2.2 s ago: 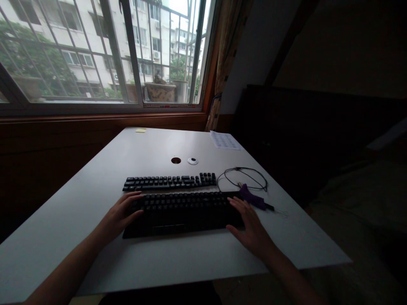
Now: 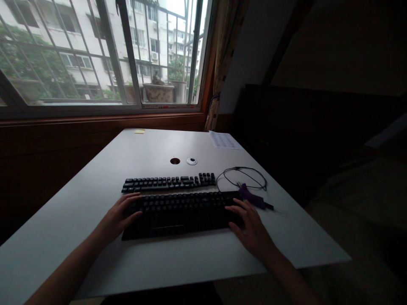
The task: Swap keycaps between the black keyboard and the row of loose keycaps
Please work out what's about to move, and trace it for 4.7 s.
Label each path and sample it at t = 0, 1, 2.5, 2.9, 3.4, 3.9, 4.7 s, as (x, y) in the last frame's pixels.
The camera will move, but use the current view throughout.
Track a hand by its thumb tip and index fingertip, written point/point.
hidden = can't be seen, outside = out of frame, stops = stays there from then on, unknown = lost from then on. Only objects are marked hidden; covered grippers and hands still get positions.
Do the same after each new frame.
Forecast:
black keycap: (200, 175) (200, 175) (200, 175) (200, 171) (198, 171) (198, 170) (235, 205)
right hand: (231, 221)/(229, 206) (233, 220)/(232, 204) (207, 170)/(203, 164) (206, 169)/(201, 169) (201, 168)/(199, 167) (197, 170)/(197, 170) (238, 207)/(235, 206)

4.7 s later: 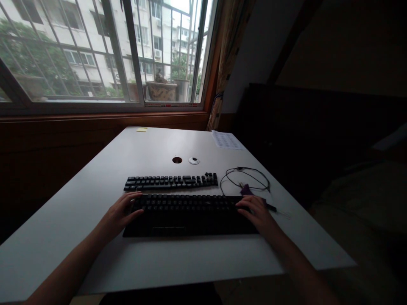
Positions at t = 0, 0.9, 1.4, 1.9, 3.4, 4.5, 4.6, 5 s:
right hand: (240, 209)/(237, 207) (238, 208)/(234, 207) (240, 224)/(237, 208) (235, 231)/(236, 209) (239, 228)/(239, 209) stops

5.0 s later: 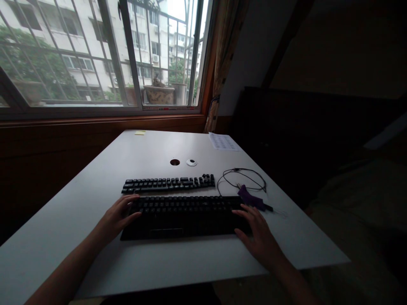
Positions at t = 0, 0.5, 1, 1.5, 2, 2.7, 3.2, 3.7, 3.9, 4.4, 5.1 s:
black keycap: (204, 175) (204, 175) (204, 174) (203, 172) (234, 198) (235, 207) hidden hidden hidden hidden hidden
right hand: (237, 227)/(236, 211) (231, 203)/(228, 196) (206, 174)/(206, 173) (205, 173)/(204, 171) (236, 198)/(234, 198) (239, 209)/(235, 210) (243, 219)/(239, 206) (238, 232)/(236, 209) stops

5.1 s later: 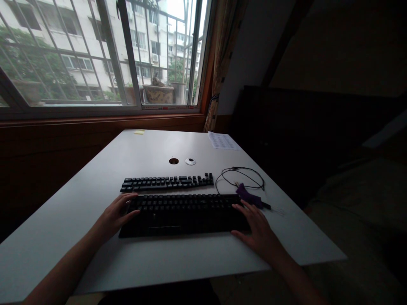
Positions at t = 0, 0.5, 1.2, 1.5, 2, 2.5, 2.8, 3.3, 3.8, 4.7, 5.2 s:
right hand: (235, 228)/(237, 207) (239, 225)/(240, 206) (239, 225)/(238, 208) (240, 225)/(238, 208) (240, 224)/(239, 206) (240, 224)/(238, 207) (240, 224)/(238, 207) (240, 224)/(238, 206) (250, 219)/(250, 204) (229, 177)/(227, 178) (209, 173)/(209, 173)

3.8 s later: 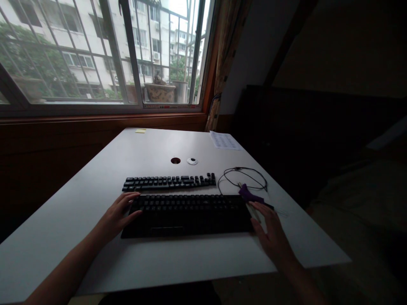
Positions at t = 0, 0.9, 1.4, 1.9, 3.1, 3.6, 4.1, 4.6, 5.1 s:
black keycap: (209, 175) (209, 175) (210, 174) (209, 173) (237, 194) (240, 197) (239, 198) (239, 199) (244, 198)
right hand: (254, 220)/(253, 205) (232, 178)/(230, 178) (211, 173)/(211, 172) (209, 175)/(208, 174) (240, 195)/(236, 194) (243, 200)/(240, 196) (243, 201)/(240, 197) (243, 201)/(239, 197) (248, 201)/(244, 197)

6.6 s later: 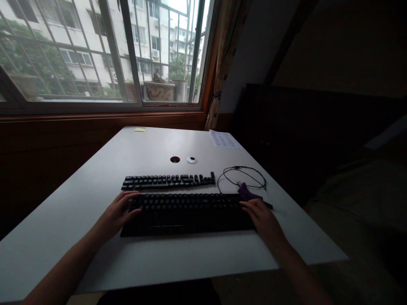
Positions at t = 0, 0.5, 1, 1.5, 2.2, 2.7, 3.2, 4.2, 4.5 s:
right hand: (245, 208)/(239, 203) (251, 205)/(247, 202) (246, 207)/(241, 204) (244, 208)/(239, 203) (243, 208)/(238, 203) (245, 216)/(241, 204) (243, 219)/(239, 207) (248, 221)/(243, 207) (244, 224)/(238, 208)

